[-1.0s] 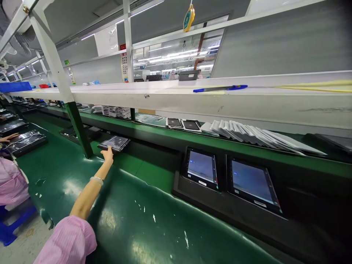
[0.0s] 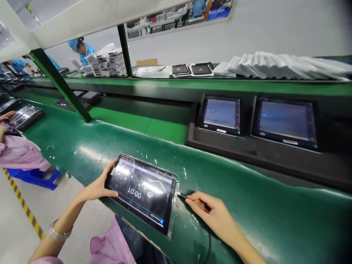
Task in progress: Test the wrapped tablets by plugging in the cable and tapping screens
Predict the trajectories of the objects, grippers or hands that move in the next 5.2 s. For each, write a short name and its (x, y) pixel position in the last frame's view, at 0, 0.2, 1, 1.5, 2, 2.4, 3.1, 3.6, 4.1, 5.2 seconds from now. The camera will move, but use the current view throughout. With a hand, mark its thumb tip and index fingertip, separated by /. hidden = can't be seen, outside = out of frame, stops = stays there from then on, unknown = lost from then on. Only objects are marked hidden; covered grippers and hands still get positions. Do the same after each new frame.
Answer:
black charging cable: (208, 231) (208, 233) (205, 233) (200, 224) (199, 222) (200, 222) (200, 220) stops
left hand: (117, 193)/(114, 160) (117, 188)/(114, 160) (116, 185)/(115, 161) (118, 179)/(117, 158) (138, 177)/(143, 164) (132, 156)/(136, 149) (148, 160)/(150, 159) (147, 161)/(150, 156) (146, 165)/(151, 156) (139, 194)/(159, 167)
right hand: (186, 199)/(188, 206) (186, 198)/(188, 205) (184, 198)/(182, 201) (182, 191)/(179, 189) (188, 189)/(182, 188) stops

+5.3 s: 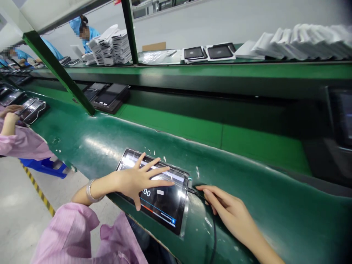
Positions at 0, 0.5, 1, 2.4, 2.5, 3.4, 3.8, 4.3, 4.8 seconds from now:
black charging cable: (214, 224) (214, 229) (215, 241) (217, 243) (217, 243) (217, 235) (251, 240) (243, 237) (246, 244)
left hand: (142, 202)/(173, 177) (128, 181)/(133, 174) (136, 212)/(144, 201) (156, 230)/(159, 208) (162, 235)/(165, 211) (159, 219)/(166, 210) (161, 222)/(169, 213) (152, 198)/(155, 176) (154, 178)/(159, 166)
right hand: (204, 191)/(196, 190) (199, 190)/(196, 200) (191, 192)/(191, 204) (194, 194)/(192, 205) (194, 195)/(191, 206) (189, 194)/(193, 208) (235, 217)/(236, 237) (231, 201)/(227, 216) (238, 205)/(234, 220)

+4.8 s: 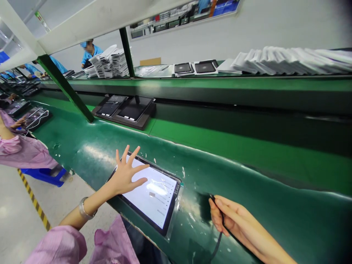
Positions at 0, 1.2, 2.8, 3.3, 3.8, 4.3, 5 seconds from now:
black charging cable: (221, 232) (221, 230) hidden (214, 251) (217, 257) outside (228, 243)
black foam tray: (124, 111) (124, 111) (124, 111) (144, 118) (149, 117) (155, 116) (139, 148)
plastic-wrapped tablet: (134, 109) (134, 109) (134, 109) (134, 109) (161, 109) (184, 109) (151, 153)
plastic-wrapped tablet with sticker: (112, 106) (112, 106) (112, 106) (112, 106) (132, 109) (149, 111) (129, 123)
left hand: (145, 177)/(149, 167) (124, 170)/(129, 163) (228, 139)/(222, 126) (164, 116)/(167, 119) unknown

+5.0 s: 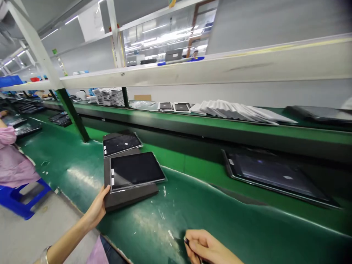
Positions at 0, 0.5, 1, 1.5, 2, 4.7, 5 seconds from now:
black charging cable: (195, 253) (184, 212) (166, 196) (180, 216) (197, 241) (201, 212) (199, 233)
black foam tray: (127, 166) (128, 163) (133, 164) (128, 187) (129, 202) stops
plastic-wrapped tablet: (136, 171) (139, 167) (142, 165) (139, 205) (137, 246) stops
plastic-wrapped tablet with sticker: (121, 143) (122, 141) (124, 141) (129, 155) (136, 175) stops
left hand: (111, 185)/(114, 182) (113, 183)/(117, 181) (103, 155)/(111, 156) (103, 160)/(112, 164) (158, 231)/(164, 225) (138, 138)/(135, 144) (125, 183)/(130, 158)
right hand: (187, 242)/(189, 257) (175, 188)/(171, 194) (165, 178)/(160, 185) unknown

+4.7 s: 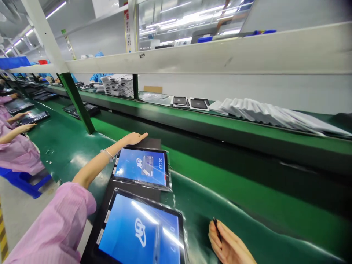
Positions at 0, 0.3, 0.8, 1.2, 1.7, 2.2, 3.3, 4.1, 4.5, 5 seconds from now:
black charging cable: (219, 235) (215, 260) (213, 260) (205, 216) (195, 220) (192, 217) (193, 218) (193, 217) (193, 213) (192, 213)
left hand: (147, 135)/(143, 141) (130, 187)/(137, 158) (175, 261)/(199, 214) (126, 172)/(128, 162) (196, 263)/(185, 193) (139, 217)/(144, 182) outside (162, 211)/(166, 212) (158, 185)/(163, 179) (160, 178)/(161, 174)
right hand: (216, 223)/(209, 229) (213, 222)/(208, 229) (213, 222)/(205, 226) (203, 182)/(199, 185) (192, 178)/(189, 181) (186, 178)/(184, 180) (185, 179)/(181, 180) stops

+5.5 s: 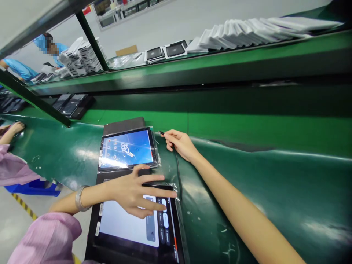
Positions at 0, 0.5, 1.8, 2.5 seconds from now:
plastic-wrapped tablet with sticker: (128, 150) (128, 150) (137, 151) (136, 151)
left hand: (149, 208)/(162, 210) (154, 210)/(162, 206) (105, 150)/(101, 137) (106, 149)/(101, 138)
right hand: (164, 135)/(164, 138) (159, 136)/(160, 140) (161, 133)/(160, 129) (162, 134)/(160, 132)

